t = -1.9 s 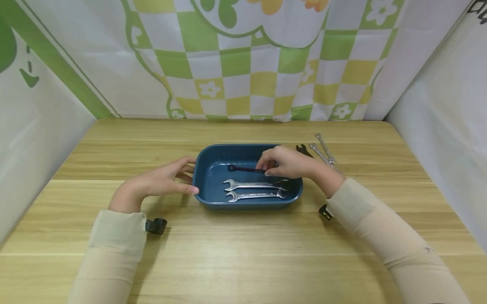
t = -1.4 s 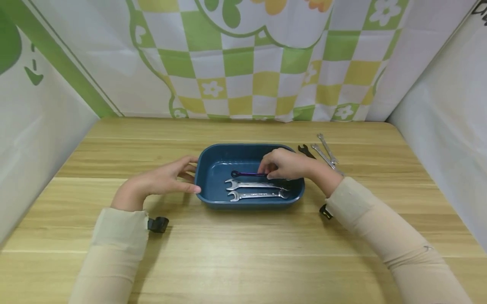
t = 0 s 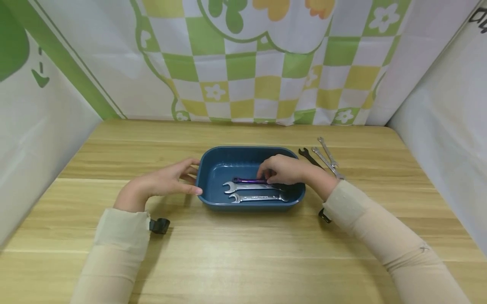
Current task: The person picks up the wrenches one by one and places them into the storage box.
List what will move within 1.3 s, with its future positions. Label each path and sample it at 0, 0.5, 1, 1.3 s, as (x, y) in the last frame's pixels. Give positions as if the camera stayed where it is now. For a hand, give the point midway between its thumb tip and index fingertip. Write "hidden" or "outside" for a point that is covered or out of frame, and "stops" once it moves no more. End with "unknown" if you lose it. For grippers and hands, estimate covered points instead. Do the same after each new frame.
right hand: (256, 180) (259, 172) (302, 142) (319, 141)

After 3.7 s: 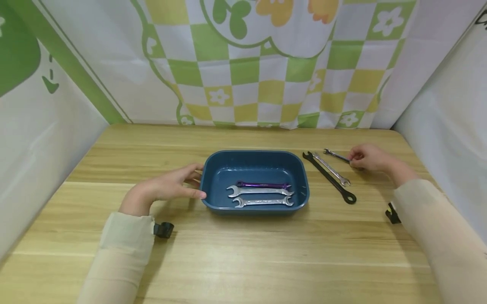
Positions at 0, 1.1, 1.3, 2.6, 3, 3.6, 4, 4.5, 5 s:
small silver wrench: (343, 158) (346, 160) (344, 159) (302, 150) (277, 157) (263, 172) (262, 176) (262, 179) (260, 182)
right hand: (340, 162) (342, 163) (340, 162) (301, 154) (280, 161) (265, 174) (263, 177) (263, 180) (263, 182)

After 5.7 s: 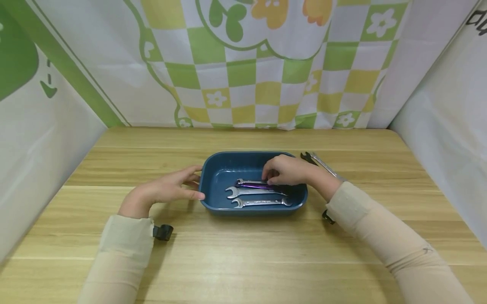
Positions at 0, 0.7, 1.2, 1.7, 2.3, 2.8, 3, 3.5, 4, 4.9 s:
long black wrench: (327, 177) (327, 177) (327, 177) (327, 177) (325, 177) (325, 177) (325, 179) (326, 177) (329, 169) (315, 155)
right hand: (258, 181) (289, 152) (312, 162) (315, 172) (313, 175) (313, 177) (314, 178) (315, 177) (319, 169) (308, 156)

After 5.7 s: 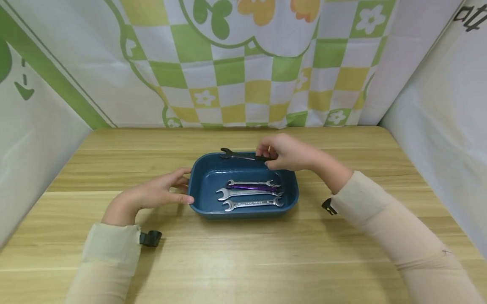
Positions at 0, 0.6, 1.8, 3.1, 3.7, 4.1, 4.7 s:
long black wrench: (259, 159) (248, 172) (247, 184) (248, 180) stops
right hand: (257, 161) (244, 173) (244, 183) (244, 177) (273, 157) (300, 153) (312, 163)

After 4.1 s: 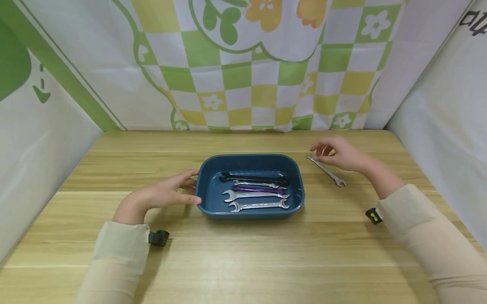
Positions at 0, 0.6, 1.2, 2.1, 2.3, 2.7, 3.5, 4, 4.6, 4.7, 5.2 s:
medium silver wrench: (326, 171) (326, 171) (326, 170) (324, 175) (325, 175) (329, 176) (331, 173) (329, 165) (313, 160) (307, 161) (278, 177)
right hand: (305, 155) (318, 166) (319, 171) (319, 176) (319, 177) (319, 177) (321, 175) (319, 166) (303, 162) (298, 163) (268, 177)

